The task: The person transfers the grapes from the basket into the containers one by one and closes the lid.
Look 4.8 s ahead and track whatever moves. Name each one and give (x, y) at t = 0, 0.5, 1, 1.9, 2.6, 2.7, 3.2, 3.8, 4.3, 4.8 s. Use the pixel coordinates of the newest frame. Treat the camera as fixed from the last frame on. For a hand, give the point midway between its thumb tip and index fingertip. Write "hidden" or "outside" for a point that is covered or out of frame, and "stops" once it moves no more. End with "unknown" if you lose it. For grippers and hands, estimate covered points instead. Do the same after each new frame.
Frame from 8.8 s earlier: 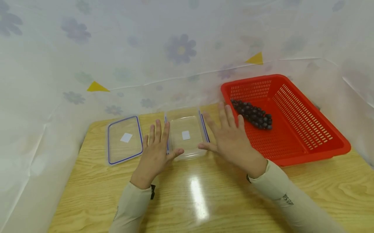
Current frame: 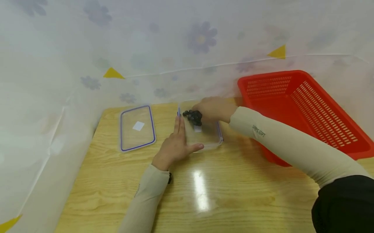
bunch of dark grapes: (196, 118) (192, 121) (191, 122) (203, 121) stops
clear plastic lid with blue rim: (137, 127) (137, 127) (137, 127) (137, 127) (137, 127) (137, 127) (138, 127) (136, 126) (129, 117) (126, 110)
left hand: (194, 131) (194, 130) (194, 131) (194, 131) (153, 121) (143, 118) (129, 121) (125, 119) (112, 112) (108, 109)
right hand: (200, 116) (196, 119) (192, 121) (191, 101) (150, 111) (144, 112) (141, 115) (144, 111) (144, 103) (144, 98)

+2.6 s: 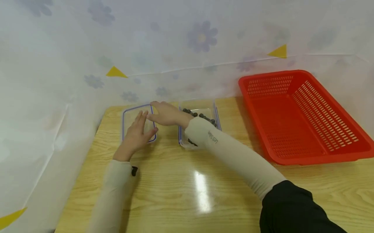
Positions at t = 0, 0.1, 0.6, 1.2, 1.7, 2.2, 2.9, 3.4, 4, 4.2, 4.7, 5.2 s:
clear plastic lid with blue rim: (138, 125) (138, 125) (139, 126) (137, 124) (130, 115) (127, 108) (133, 92) (151, 86) (177, 100) (184, 102) (191, 107) (199, 114)
left hand: (154, 119) (145, 117) (131, 120) (127, 117) (114, 110) (109, 107) (115, 101) (135, 97) (151, 101) (152, 104) (173, 108) (189, 113)
right hand: (151, 109) (145, 110) (142, 114) (145, 110) (145, 101) (146, 96) (159, 83) (178, 82) (200, 92) (214, 93) (215, 101) (215, 108)

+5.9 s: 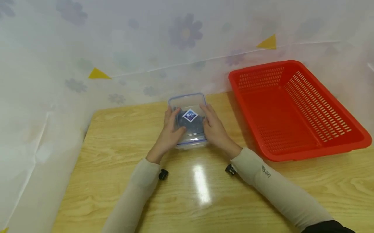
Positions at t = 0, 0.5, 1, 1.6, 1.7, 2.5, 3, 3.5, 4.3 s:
right hand: (204, 111) (208, 112) (209, 113) (209, 111) (209, 111) (209, 110) (209, 108) (208, 108) (197, 105)

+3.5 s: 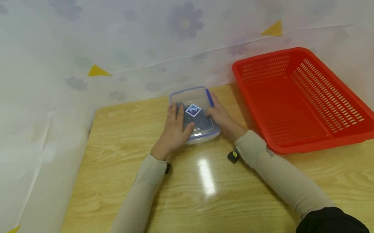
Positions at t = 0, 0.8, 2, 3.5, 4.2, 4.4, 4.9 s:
left hand: (188, 114) (184, 111) (172, 110) (176, 109) (177, 109) (179, 109) (184, 109)
right hand: (210, 102) (199, 99) unknown

